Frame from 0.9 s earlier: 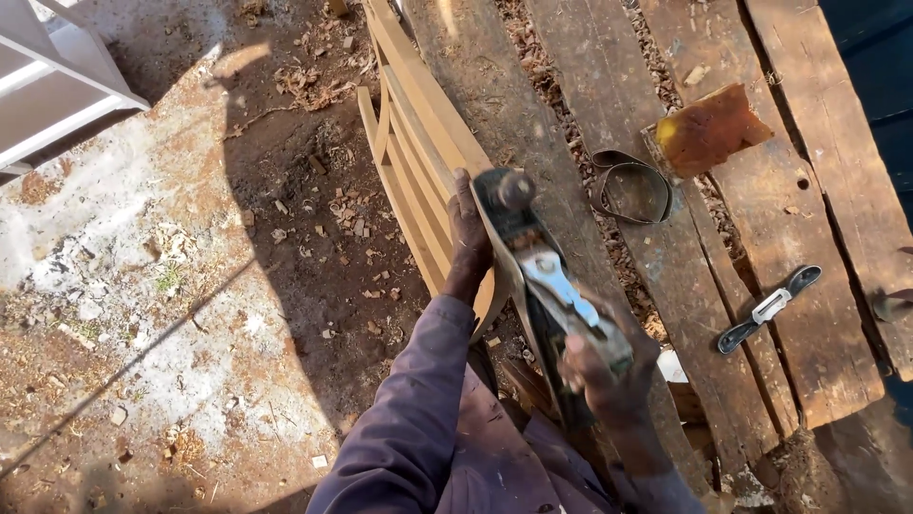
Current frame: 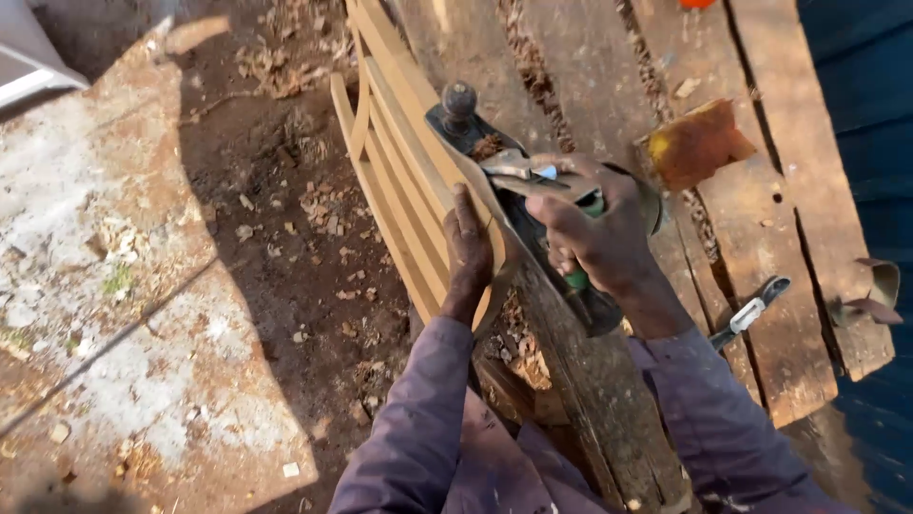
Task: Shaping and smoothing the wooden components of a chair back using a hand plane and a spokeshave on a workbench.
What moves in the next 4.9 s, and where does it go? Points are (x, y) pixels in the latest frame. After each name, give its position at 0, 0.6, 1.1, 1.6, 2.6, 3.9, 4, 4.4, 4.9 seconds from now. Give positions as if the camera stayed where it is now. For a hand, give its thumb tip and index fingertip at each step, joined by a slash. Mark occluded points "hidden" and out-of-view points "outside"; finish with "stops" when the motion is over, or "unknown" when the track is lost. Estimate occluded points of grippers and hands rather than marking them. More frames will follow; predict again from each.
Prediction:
metal hand plane with green handle: (521, 193) (560, 261) (594, 271) (567, 208) (556, 324) (742, 250) stops
black and red spokeshave: (747, 314) (747, 314) (747, 314) (747, 314) (747, 314) (747, 314) (746, 315) (783, 343) (529, 351)
left hand: (464, 187)/(495, 211) (464, 191)/(482, 225) (464, 177)/(484, 203) (473, 172)/(487, 198) (467, 176)/(485, 203) (433, 200)/(431, 190) (447, 186)/(455, 184) (437, 241)/(438, 244) (489, 333)/(498, 301)
right hand: (558, 195)/(555, 173) (634, 303)/(620, 277) (655, 317)/(649, 267) (616, 220)/(608, 182) (587, 390)/(589, 335) (718, 298)/(739, 339) (705, 316)/(716, 350) (748, 351)/(742, 353) (525, 368)/(523, 314)

